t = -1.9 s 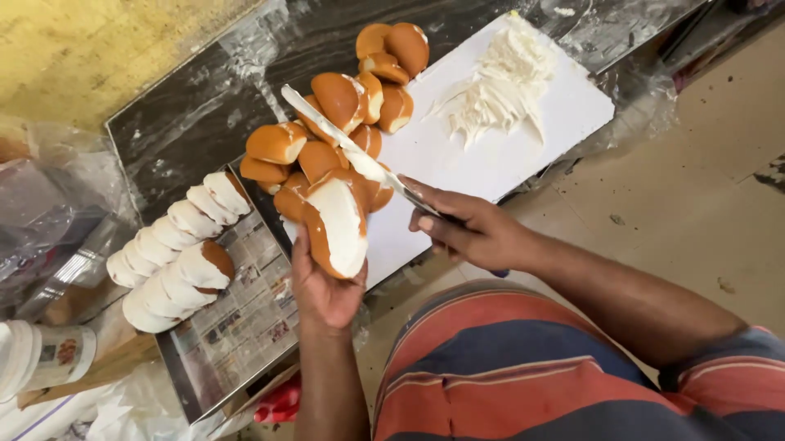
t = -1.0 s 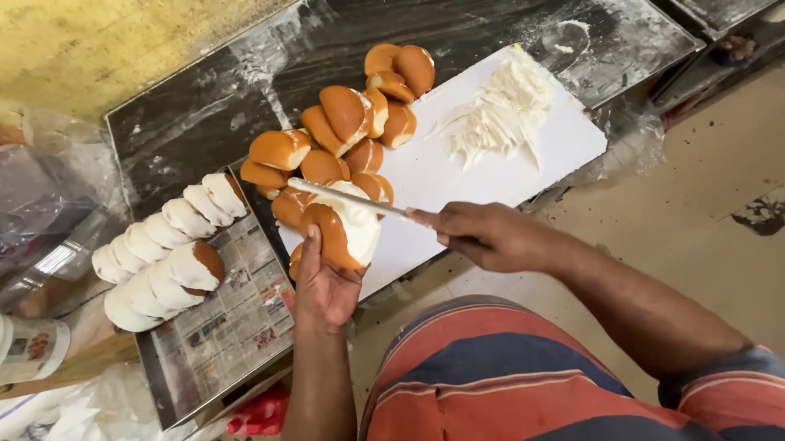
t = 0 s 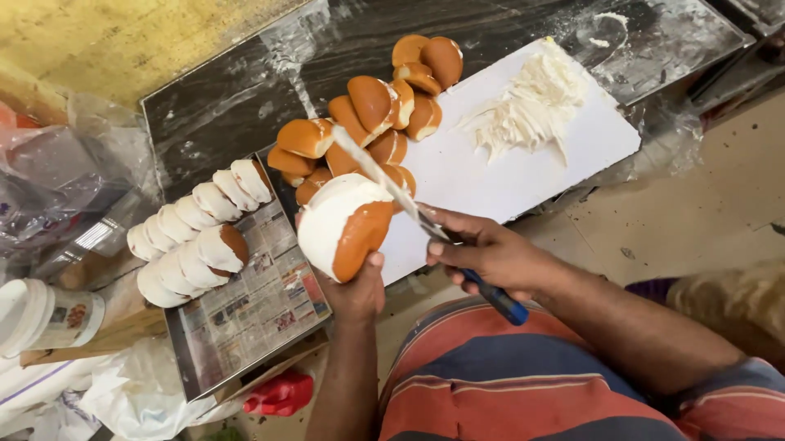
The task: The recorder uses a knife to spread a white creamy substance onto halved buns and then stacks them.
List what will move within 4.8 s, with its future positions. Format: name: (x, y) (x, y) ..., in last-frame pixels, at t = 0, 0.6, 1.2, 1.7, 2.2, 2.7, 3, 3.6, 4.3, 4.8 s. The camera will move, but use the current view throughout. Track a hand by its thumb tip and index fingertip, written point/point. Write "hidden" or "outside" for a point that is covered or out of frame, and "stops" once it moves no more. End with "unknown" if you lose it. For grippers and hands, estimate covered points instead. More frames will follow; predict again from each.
long knife with blue handle: (423, 220) (361, 237) (502, 218) (537, 230) (552, 195) (548, 190) (528, 224) (457, 239) (465, 231) (445, 248)
halved bun with cream: (346, 227) (349, 241) (235, 251) (224, 240) (228, 233) stops
halved bun with cream: (315, 258) (315, 258) (315, 258) (315, 258) (323, 252) (317, 255) (300, 258) (348, 237) (359, 245) (350, 225)
left hand: (376, 255)/(319, 213) (390, 256)/(316, 224) (259, 248)/(236, 264) (242, 240)/(215, 278) (323, 219)/(304, 210) (320, 283)/(290, 241) (314, 276)/(274, 260) (311, 230)/(341, 207) (334, 222)/(362, 207) (325, 207)/(346, 198)
right hand: (435, 252)/(420, 210) (407, 286)/(369, 234) (509, 254)/(498, 217) (544, 259)/(542, 229) (561, 224)/(558, 194) (570, 216)/(552, 189) (544, 245)/(532, 223) (486, 272)/(464, 236) (517, 244)/(474, 227) (501, 264)/(452, 249)

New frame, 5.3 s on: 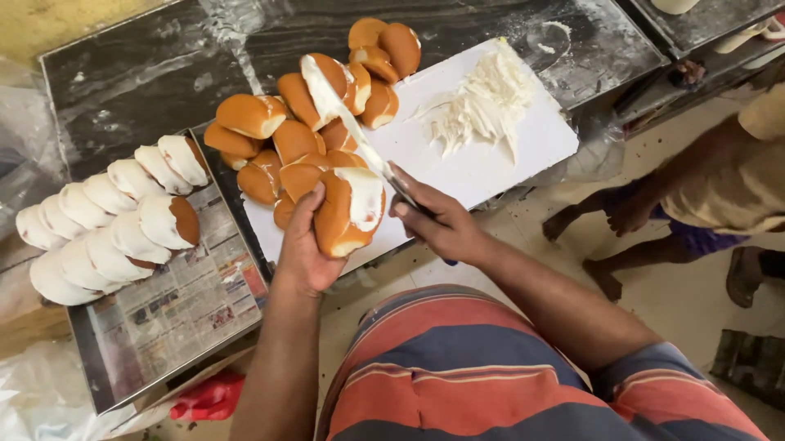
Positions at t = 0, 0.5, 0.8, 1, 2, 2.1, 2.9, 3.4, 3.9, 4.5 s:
long knife with blue handle: (383, 169) (444, 204) (420, 217) (424, 233) (417, 226) (405, 207) (378, 212) (404, 211) (381, 224) (411, 194)
halved bun with cream: (350, 211) (313, 207) (317, 196) (308, 182) (317, 191) (319, 195) (347, 209) (336, 213) (326, 227) (332, 208)
left hand: (315, 188)/(339, 176) (279, 193)/(306, 181) (287, 179)/(303, 166) (272, 175)/(295, 159) (342, 212)/(318, 178) (350, 215)/(322, 182) (386, 228)/(324, 184) (306, 213)/(329, 196) (304, 210)/(339, 200) (312, 203)/(328, 184)
right hand: (403, 216)/(392, 170) (467, 230)/(443, 210) (459, 240)/(423, 215) (457, 245)/(424, 226) (434, 263)/(415, 216) (432, 255)/(411, 205) (407, 262)/(383, 206) (432, 265)/(405, 219) (417, 251)/(391, 221) (451, 227)/(415, 193)

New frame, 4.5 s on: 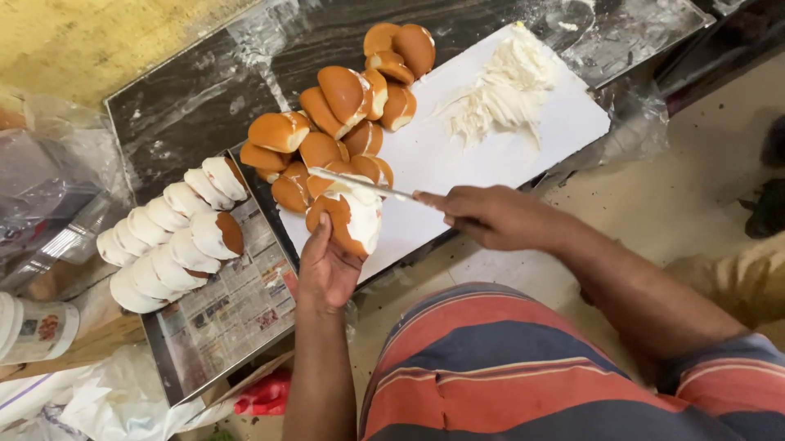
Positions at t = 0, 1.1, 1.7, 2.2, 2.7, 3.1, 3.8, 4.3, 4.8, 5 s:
long knife with blue handle: (411, 198) (411, 217) (360, 252) (487, 208) (513, 220) (516, 217) (552, 194) (542, 188) (508, 166) (489, 188)
halved bun with cream: (346, 218) (339, 216) (337, 234) (231, 250) (226, 232) (213, 233) (221, 235) stops
halved bun with cream: hidden hidden hidden (322, 233) (322, 233) (322, 233) (330, 236) (310, 236) (291, 259) (296, 262)
left hand: (322, 215)/(339, 197) (369, 239)/(321, 206) (373, 245)/(307, 216) (248, 251)/(231, 268) (243, 229)/(214, 268) (230, 223)/(174, 285) (306, 243)/(290, 221) (321, 247)/(303, 240) (294, 262)/(268, 274) (284, 278)/(277, 259)
right hand: (455, 227)/(414, 196) (421, 244)/(402, 208) (406, 290)/(362, 253) (506, 247)/(496, 223) (523, 247)/(516, 211) (527, 244)/(521, 210) (553, 229)/(558, 201) (554, 217)/(553, 188) (537, 189)/(512, 166) (506, 203)/(494, 182)

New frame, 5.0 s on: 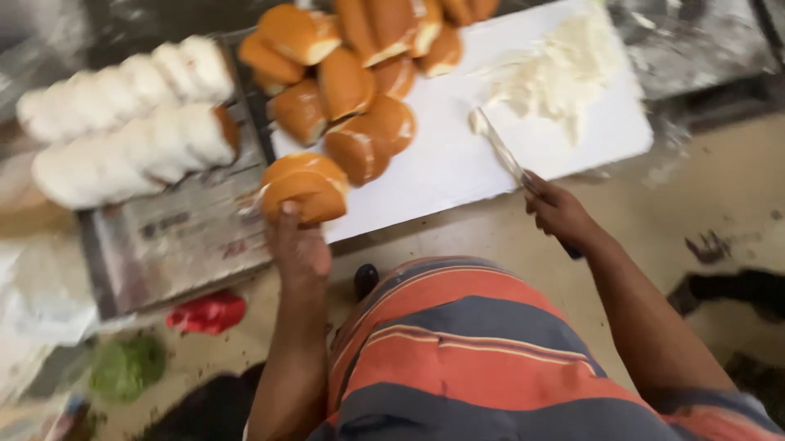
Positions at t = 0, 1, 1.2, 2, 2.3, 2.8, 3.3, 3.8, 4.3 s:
long knife with blue handle: (521, 178) (448, 226) (415, 225) (433, 220) (448, 196) (485, 193) (477, 205) (439, 187) (435, 194)
halved bun with cream: (303, 189) (331, 242) (335, 230) (343, 178) (361, 162) (358, 148) (355, 127) (349, 117) (332, 143)
left hand: (289, 203)/(281, 178) (292, 226)/(333, 196) (300, 203)/(348, 177) (314, 155)/(339, 146) (327, 134)/(356, 123) (320, 124)/(351, 112) (319, 124)/(347, 109) (313, 135)/(341, 115) (350, 175)/(334, 128)
right hand: (534, 199)/(528, 172) (471, 250)/(448, 212) (448, 252)/(422, 221) (471, 244)/(441, 223) (459, 234)/(446, 196) (498, 215)/(486, 188) (498, 230)/(480, 200) (460, 228)/(446, 191) (450, 243)/(442, 185)

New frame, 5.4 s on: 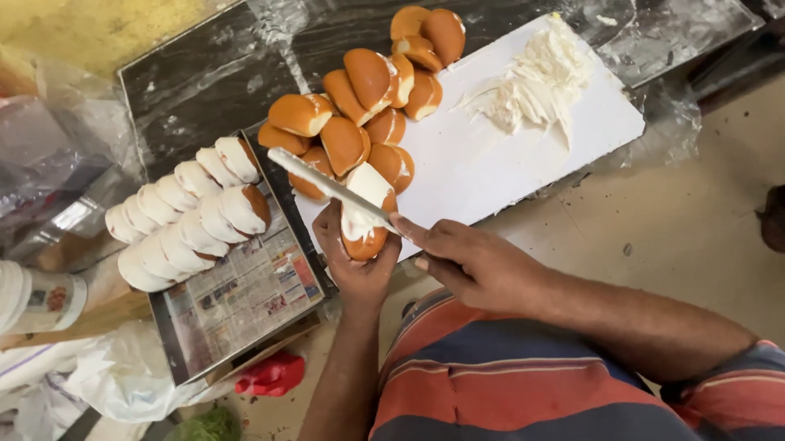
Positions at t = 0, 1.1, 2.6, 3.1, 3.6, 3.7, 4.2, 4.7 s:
long knife with blue handle: (386, 220) (426, 227) (410, 221) (362, 240) (403, 276) (437, 235) (502, 199) (520, 208)
halved bun with cream: (365, 212) (350, 209) (334, 225) (341, 234) (299, 255) (258, 271) (167, 323) (156, 313)
left hand: (393, 231)/(338, 195) (327, 208)/(348, 195) (366, 243)/(311, 213) (378, 247)/(316, 214) (320, 258)/(293, 249) (276, 276)/(260, 271) (186, 322)/(177, 334) (219, 261)/(186, 311)
right hand: (424, 268)/(393, 216) (459, 239)/(431, 216) (416, 248)/(397, 207) (407, 283)/(367, 236) (448, 308)/(409, 275) (475, 279)/(441, 239) (516, 234)/(506, 193) (530, 241)/(526, 203)

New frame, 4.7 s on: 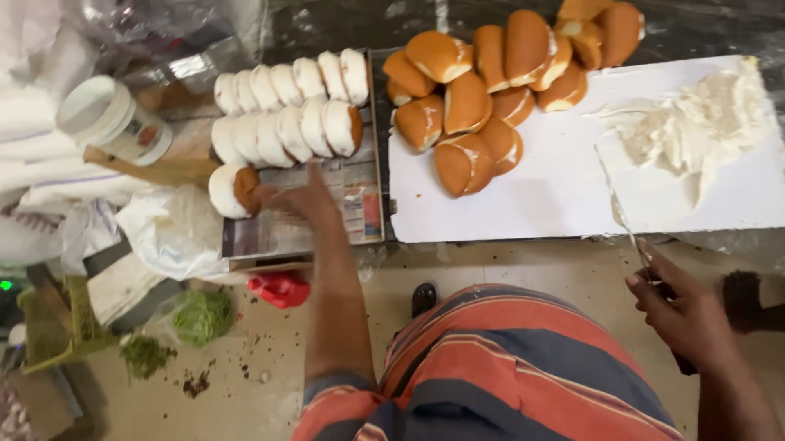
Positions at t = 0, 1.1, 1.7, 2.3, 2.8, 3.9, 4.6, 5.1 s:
long knife with blue handle: (637, 245) (716, 291) (715, 248) (673, 228) (630, 236) (593, 221) (558, 147) (594, 199)
halved bun with cream: (464, 164) (464, 164) (466, 147) (424, 173) (424, 173) (424, 173) (424, 173) hidden
halved bun with cream: (500, 146) (500, 146) (500, 146) (487, 130) (520, 157) (490, 201) (509, 177) (483, 166)
left hand: (306, 161)/(260, 192) (423, 121)/(410, 113) (475, 176)/(446, 122) (479, 143)/(446, 128) (503, 163)/(503, 145) (462, 172)/(490, 161) (475, 144)/(496, 141) (448, 140)/(471, 140)
right hand: (631, 282)/(644, 243) (698, 307)/(708, 282) (711, 284)/(725, 251) (678, 263)/(672, 230) (633, 274)/(632, 236) (612, 258)/(601, 217) (551, 204)/(564, 152) (603, 244)/(595, 207)

